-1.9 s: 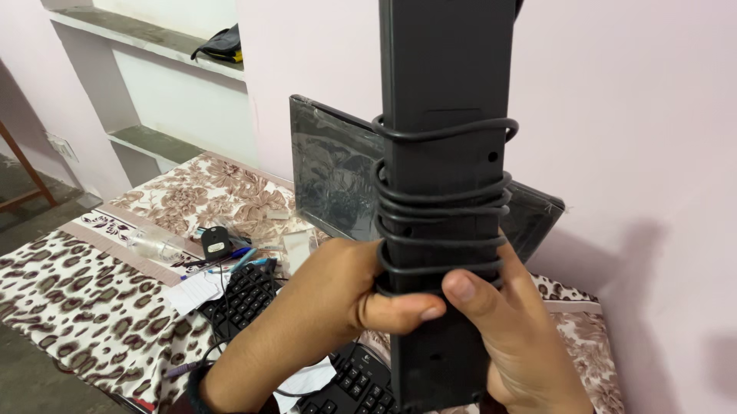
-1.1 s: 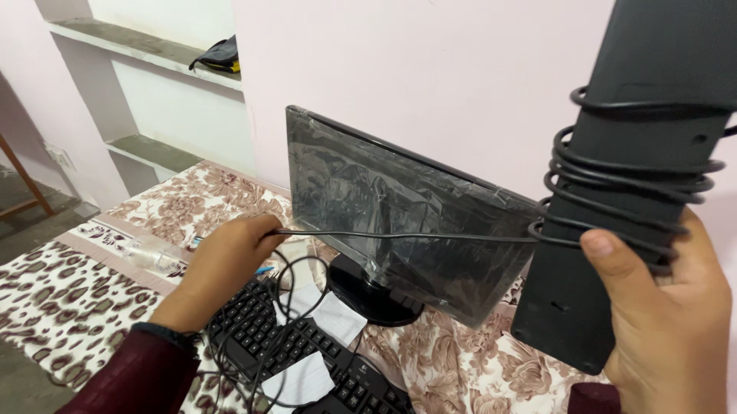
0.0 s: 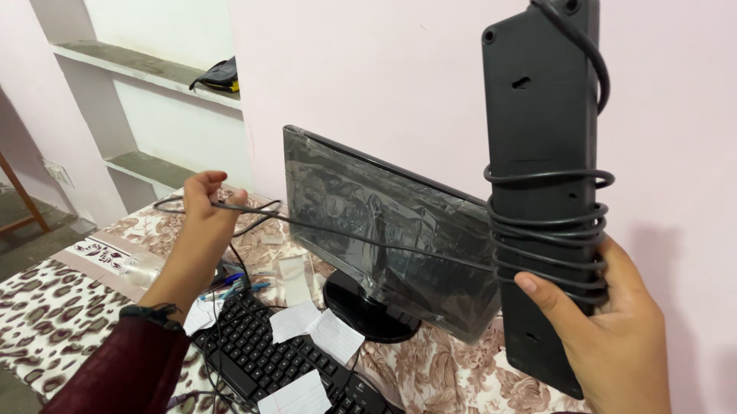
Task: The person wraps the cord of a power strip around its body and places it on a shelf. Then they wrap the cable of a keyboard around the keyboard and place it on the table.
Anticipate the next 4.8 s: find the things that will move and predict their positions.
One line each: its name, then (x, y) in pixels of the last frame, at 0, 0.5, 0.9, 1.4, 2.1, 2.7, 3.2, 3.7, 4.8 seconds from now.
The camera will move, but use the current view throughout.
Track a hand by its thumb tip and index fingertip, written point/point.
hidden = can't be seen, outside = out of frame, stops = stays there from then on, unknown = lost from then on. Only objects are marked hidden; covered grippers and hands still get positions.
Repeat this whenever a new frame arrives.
black power strip with cord: (546, 213) (519, 213) (494, 213) (474, 223) (439, 225) (385, 222) (413, 243) (431, 237) (469, 202)
left hand: (244, 189)/(222, 173) (239, 289)/(251, 254) (265, 326)/(281, 281) (418, 310)/(420, 326) (411, 263)/(406, 330) (422, 283)/(420, 306) (430, 317)/(443, 310) (431, 310)/(423, 265) (381, 270)/(380, 304)
right hand: (525, 277)/(561, 233) (502, 278)/(538, 227) (479, 280)/(517, 227) (468, 298)/(490, 245) (423, 284)/(470, 236) (371, 340)/(438, 244) (443, 322)/(439, 249) (441, 313)/(437, 268) (449, 269)/(484, 232)

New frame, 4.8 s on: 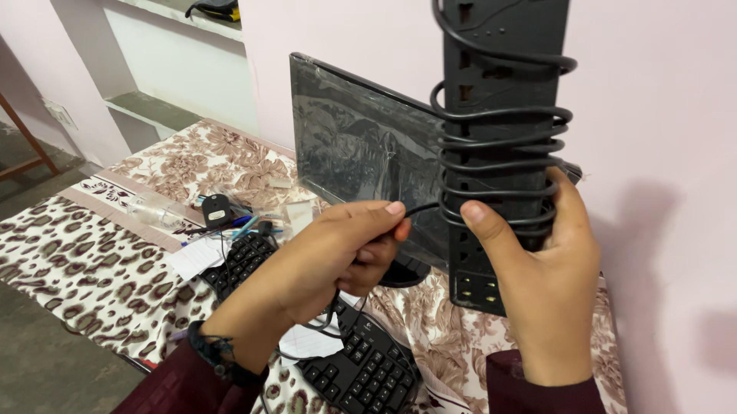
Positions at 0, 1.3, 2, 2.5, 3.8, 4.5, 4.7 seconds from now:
black power strip with cord: (499, 132) (332, 145) (359, 135) (398, 152) (448, 150) (441, 136) (429, 141)
left hand: (396, 206)/(394, 240) (388, 151)/(418, 195) (390, 206)/(409, 193) (408, 208)/(405, 194) (389, 203)/(384, 223) (408, 214)/(382, 243) (419, 209)/(373, 259)
right hand: (472, 204)/(511, 167) (375, 259)/(411, 147) (440, 226)/(443, 168) (434, 259)/(426, 204) (437, 228)/(474, 196) (413, 212)/(501, 163) (421, 235)/(499, 173)

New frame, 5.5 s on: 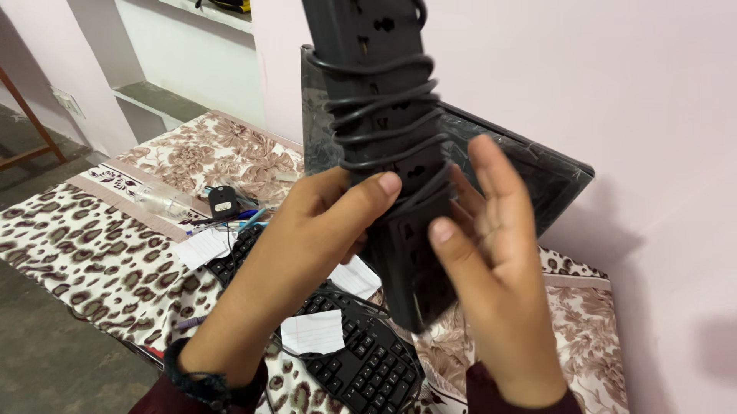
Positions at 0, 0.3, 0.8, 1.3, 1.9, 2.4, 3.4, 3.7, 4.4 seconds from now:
black power strip with cord: (383, 115) (437, 133) (464, 109) (592, 20) (712, 33) (667, 61) (488, 120) (538, 101) (438, 130)
left hand: (383, 185)/(377, 223) (417, 216)/(444, 210) (384, 250)/(387, 202) (300, 188)/(305, 175) (199, 149)/(211, 139) (145, 159)/(157, 139) (150, 137)/(152, 127) (115, 164)/(100, 153) (176, 187)/(176, 174)
right hand: (441, 223)/(482, 146) (502, 268)/(432, 199) (470, 208)/(483, 156) (576, 130)/(609, 81) (679, 125)/(706, 98) (639, 135)/(666, 115) (494, 184)/(521, 154) (533, 165)/(563, 143) (449, 189)/(481, 150)

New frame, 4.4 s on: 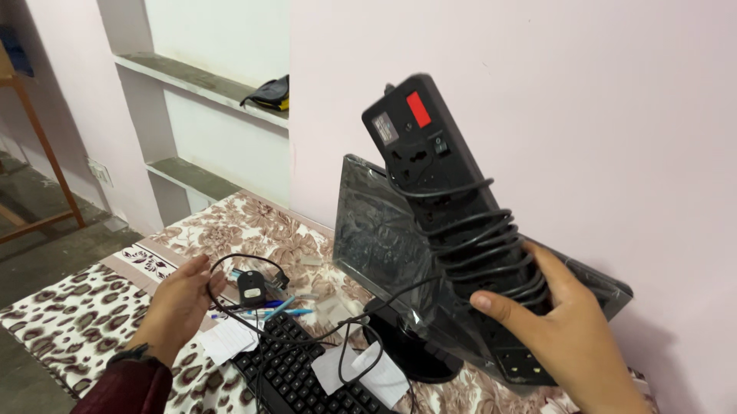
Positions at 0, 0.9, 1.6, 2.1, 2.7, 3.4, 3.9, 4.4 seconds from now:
black power strip with cord: (466, 233) (672, 184) (705, 194) outside outside (660, 272) (529, 289) (477, 317)
left hand: (206, 269)/(206, 255) (406, 357)/(403, 351) (442, 368)/(442, 337) (393, 345)/(396, 334) (319, 338)/(316, 329) (311, 317)/(308, 297) (451, 369)/(452, 386) (444, 354)/(446, 378)
right hand: (482, 294)/(507, 251) (641, 254)/(653, 229) (670, 263)/(657, 241) (736, 289)/(704, 274) outside (642, 343)/(654, 326) (538, 351)/(537, 329) (463, 368)/(512, 338)

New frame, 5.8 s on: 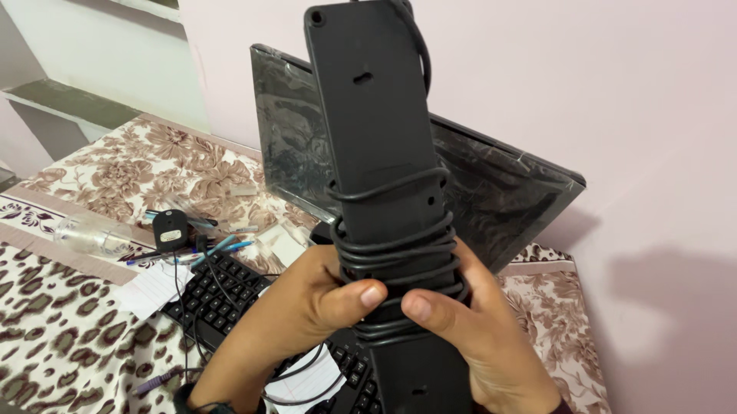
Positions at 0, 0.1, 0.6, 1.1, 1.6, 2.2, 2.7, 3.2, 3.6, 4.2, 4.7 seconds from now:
black power strip with cord: (394, 236) (406, 228) (481, 207) (434, 217) (384, 212) (359, 192) (427, 238) (463, 219) (536, 187) (486, 213) (428, 220)
left hand: (381, 286)/(408, 281) (388, 279)/(400, 276) (357, 254)/(364, 248) (376, 247)/(378, 264) (387, 230)/(354, 292) (371, 221)/(371, 231) (385, 286)/(406, 277) (354, 253)/(357, 254) (282, 220)/(283, 214) (237, 218)/(247, 193) (355, 252)/(369, 233)
right hand: (410, 291)/(408, 234) (422, 284)/(415, 231) (478, 243)/(481, 202) (414, 249)/(454, 203) (369, 273)/(437, 199) (352, 288)/(409, 200) (458, 274)/(433, 198) (468, 237)/(467, 186) (529, 216)/(522, 184) (472, 240)/(497, 183) (417, 261)/(443, 190)

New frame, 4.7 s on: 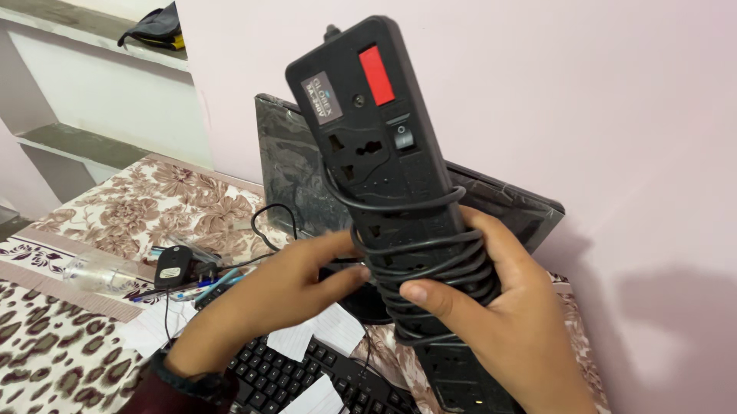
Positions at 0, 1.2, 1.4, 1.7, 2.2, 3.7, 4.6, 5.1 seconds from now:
black power strip with cord: (420, 247) (434, 233) (420, 224) (395, 220) (359, 244) (416, 238) (370, 216) (358, 204)
left hand: (355, 279)/(368, 259) (439, 279)/(374, 313) (439, 275)/(376, 282) (429, 296)/(366, 255) (361, 288)/(384, 265) (347, 268)/(348, 300) (386, 246)/(331, 262) (359, 229)/(335, 253)
right hand: (412, 286)/(433, 218) (409, 245)/(454, 216) (475, 256)/(468, 191) (505, 294)/(420, 205) (468, 271)/(425, 186) (400, 253)/(423, 218) (332, 302)/(370, 232) (368, 291)/(389, 216)

